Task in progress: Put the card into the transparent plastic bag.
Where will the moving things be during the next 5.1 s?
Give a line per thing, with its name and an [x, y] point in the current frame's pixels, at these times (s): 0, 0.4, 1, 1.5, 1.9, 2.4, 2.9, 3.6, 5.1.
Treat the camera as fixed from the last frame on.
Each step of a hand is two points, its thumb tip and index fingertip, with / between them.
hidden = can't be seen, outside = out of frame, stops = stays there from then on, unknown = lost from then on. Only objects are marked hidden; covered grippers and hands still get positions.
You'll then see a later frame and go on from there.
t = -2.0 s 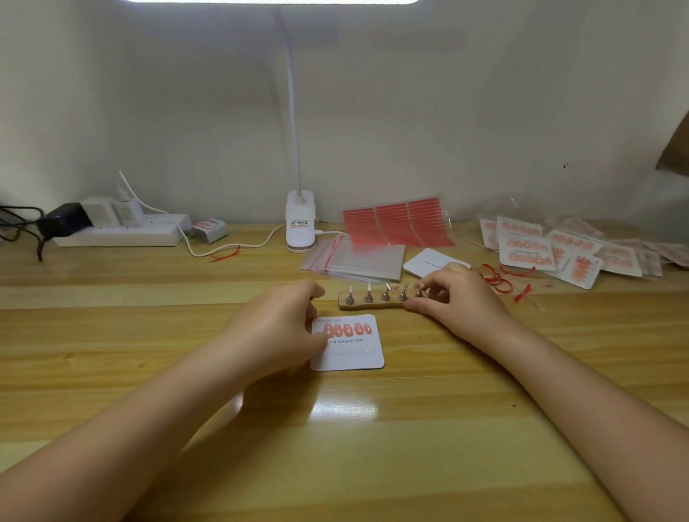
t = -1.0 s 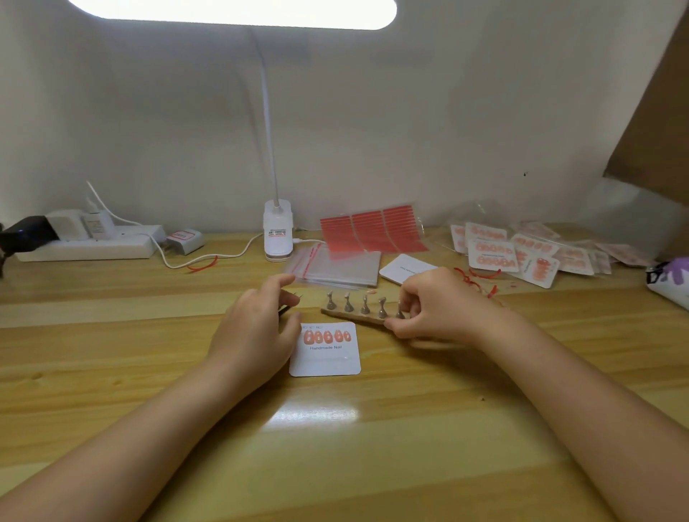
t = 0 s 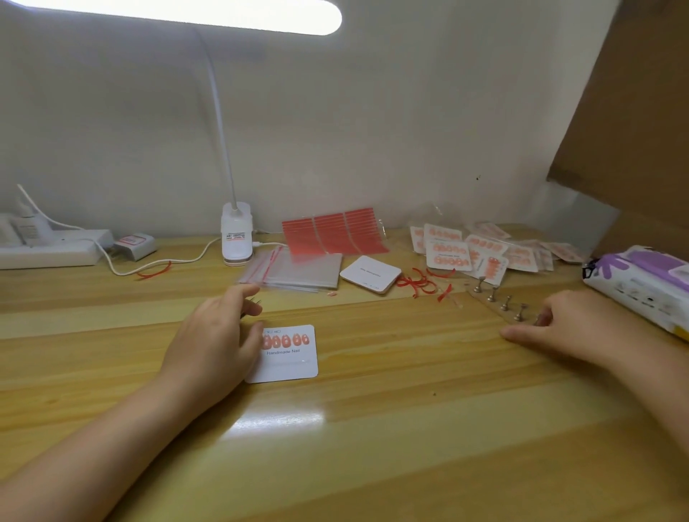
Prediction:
black tweezers: [242, 314] [242, 313] [227, 323] [199, 348] [187, 358] [198, 354] [197, 353] [193, 353] [202, 350]
left hand: [259, 321]/[259, 283] [257, 320]/[258, 282] [203, 283]/[203, 259] outside outside outside outside outside outside
right hand: [495, 327]/[543, 334] [372, 272]/[399, 287] [222, 296]/[220, 287] [185, 344]/[183, 325] [155, 353]/[174, 332] [156, 355]/[183, 333] [158, 353]/[182, 335] [169, 344]/[192, 335] [167, 349]/[191, 344]

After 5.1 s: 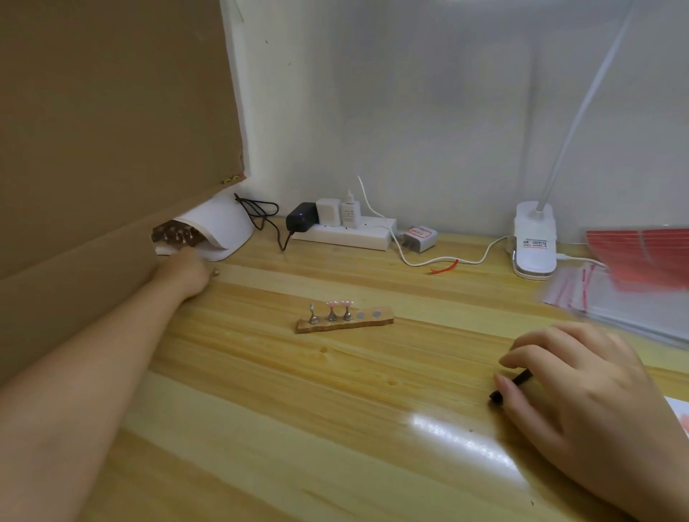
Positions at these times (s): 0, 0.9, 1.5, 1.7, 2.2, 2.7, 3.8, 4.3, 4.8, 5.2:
wooden nail stand with pink nails: [344, 321] [344, 321] [344, 321] [344, 321] [344, 321] [344, 321] [344, 321] [486, 337] [617, 295] outside
black tweezers: [520, 379] [519, 380] [521, 380] [520, 380] [518, 381] [513, 382] [545, 377] stops
small metal nail holder peg: [214, 272] [214, 272] [214, 272] [214, 272] [214, 272] [234, 278] [529, 311] [569, 332] [682, 263] outside
small metal nail holder peg: hidden [169, 287] hidden hidden hidden hidden [460, 278] [459, 287] [569, 227] [680, 285]
left hand: [202, 268]/[194, 266] [177, 275]/[178, 270] [174, 279]/[178, 272] [164, 272]/[169, 272] [190, 253]/[194, 250] [244, 273]/[245, 277] [439, 257]/[454, 275] [432, 258]/[447, 270] [526, 219]/[547, 220] [647, 272]/[669, 274]
right hand: [506, 373]/[515, 370] [502, 374]/[514, 374] [500, 374]/[509, 376] [500, 373]/[508, 377] [499, 373]/[509, 379] [504, 375]/[512, 383] [566, 335]/[569, 316] [524, 328]/[529, 326] [685, 283]/[683, 273] outside

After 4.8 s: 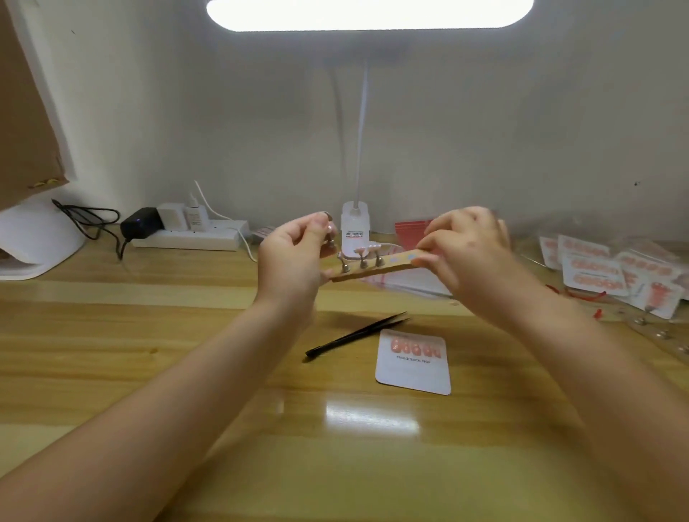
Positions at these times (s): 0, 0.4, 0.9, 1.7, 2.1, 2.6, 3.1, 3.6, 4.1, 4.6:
wooden nail stand with pink nails: [375, 266] [435, 300] [429, 308] [430, 308] [430, 308] [432, 308] [431, 311] [432, 310] [434, 313] [426, 321]
black tweezers: [357, 335] [357, 335] [357, 335] [357, 335] [357, 335] [357, 335] [357, 335] [357, 335] [318, 310] [302, 309]
small metal nail holder peg: [329, 235] [401, 271] [402, 280] [474, 293] [466, 296] [459, 302] [447, 308] [455, 302] [456, 306] [445, 310]
small metal nail holder peg: [327, 219] [411, 255] [415, 259] hidden hidden [429, 282] [444, 304] [446, 302] [446, 307] [436, 314]
left hand: [316, 215]/[329, 215] [401, 248]/[411, 249] [404, 257]/[408, 256] [420, 279]/[409, 252] [425, 289]/[418, 253] [421, 284]/[418, 252] [433, 294]/[435, 267] [382, 305]/[366, 286] [307, 314]/[304, 299] [408, 263]/[397, 268]
right hand: [412, 253]/[419, 247] [468, 293]/[468, 285] [464, 293]/[458, 278] [469, 290]/[466, 293] [460, 297]/[461, 305] [446, 302]/[455, 298] [440, 310]/[444, 299] [442, 306]/[451, 291] [444, 309]/[449, 301] [436, 310]/[436, 308]

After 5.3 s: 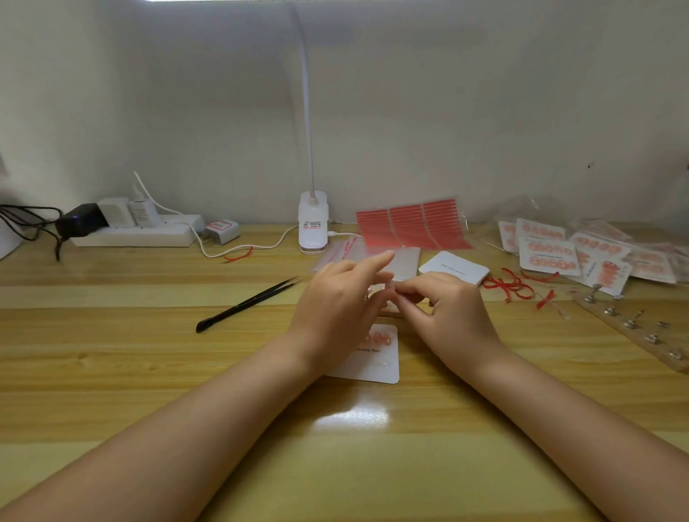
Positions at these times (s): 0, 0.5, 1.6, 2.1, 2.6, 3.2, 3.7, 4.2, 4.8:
white card with pink press-on nails: [365, 353] [365, 353] [361, 351] [364, 333] [370, 305] [413, 247] [424, 239] [428, 229] [438, 214]
large pink press-on nail: [390, 286] [387, 286] [350, 262] [348, 259] [345, 246] [336, 188] [358, 202] [380, 216] [369, 200]
left hand: [388, 290]/[388, 256] [368, 270]/[368, 232] [355, 263]/[334, 226] [348, 259]/[330, 225] [347, 252]/[321, 211] [335, 193]/[315, 173] [386, 251]/[385, 214] [369, 221]/[363, 180] [360, 208]/[326, 156]
right hand: [392, 293]/[388, 290] [392, 297]/[389, 289] [374, 385]/[380, 323] [377, 370]/[384, 299] [369, 325]/[396, 262] [403, 259]/[398, 240] [421, 241]/[411, 229] [425, 229]/[414, 219] [434, 218]/[427, 207]

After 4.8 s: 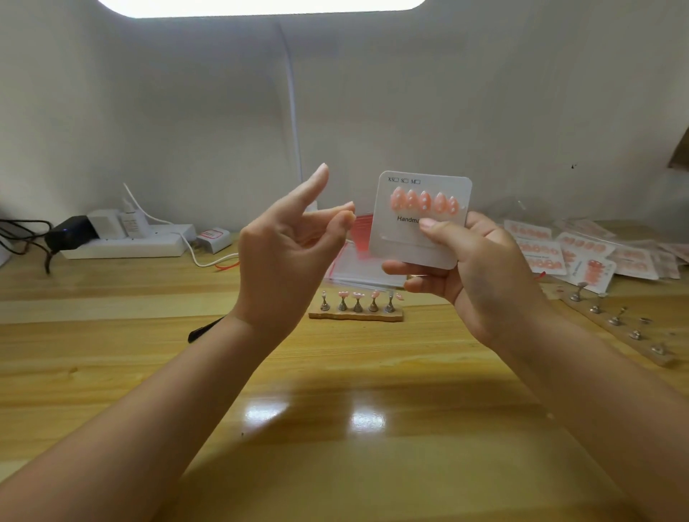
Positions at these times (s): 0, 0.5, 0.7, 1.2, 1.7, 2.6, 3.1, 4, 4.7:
white card with pink press-on nails: [421, 220] [417, 230] [414, 230] [416, 227] [415, 233] [412, 227] [398, 249] [385, 351] [385, 351]
large pink press-on nail: [351, 209] [369, 224] [379, 226] [387, 239] [382, 251] [384, 248] [372, 262] [364, 362] [364, 362]
left hand: [346, 215]/[311, 165] [361, 226]/[342, 170] [370, 231]/[351, 175] [381, 243]/[373, 205] [368, 230]/[370, 199] [388, 245]/[360, 205] [380, 252]/[357, 222] [331, 304]/[336, 258] [339, 317]/[351, 260]
right hand: [419, 224]/[411, 213] [417, 227]/[403, 223] [416, 228]/[400, 225] [414, 226]/[403, 222] [413, 230]/[401, 225] [412, 225]/[401, 220] [400, 247]/[389, 242] [372, 314]/[414, 288] [394, 299]/[397, 297]

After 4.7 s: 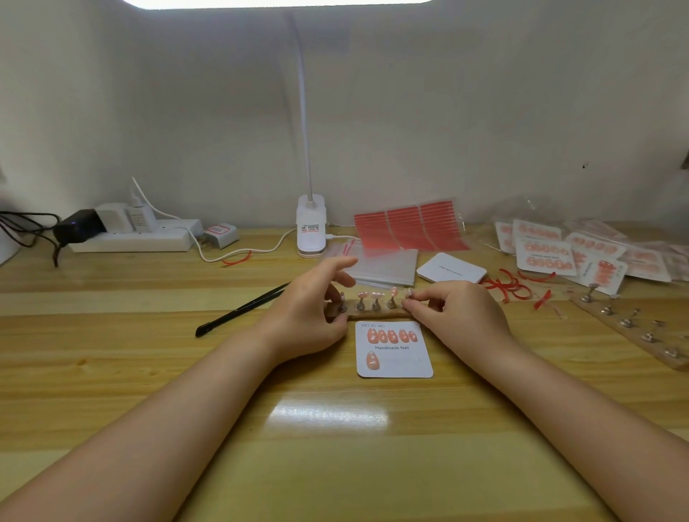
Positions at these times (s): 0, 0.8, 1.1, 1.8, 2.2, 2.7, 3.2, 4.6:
pink press-on nail: hidden [404, 290] [394, 289] [384, 293] [386, 293] [387, 295] [390, 290] [369, 283]
left hand: [346, 314]/[359, 257] [359, 311]/[365, 252] [364, 292]/[355, 237] [385, 290]/[382, 247] [390, 299]/[382, 253] [388, 296]/[378, 252] [385, 294]/[380, 266] [382, 288]/[374, 270]
right hand: [402, 297]/[405, 295] [404, 293]/[403, 301] [399, 292]/[396, 290] [390, 298]/[388, 295] [388, 300]/[388, 294] [387, 301]/[388, 302] [392, 296]/[395, 300] [398, 297]/[398, 307]

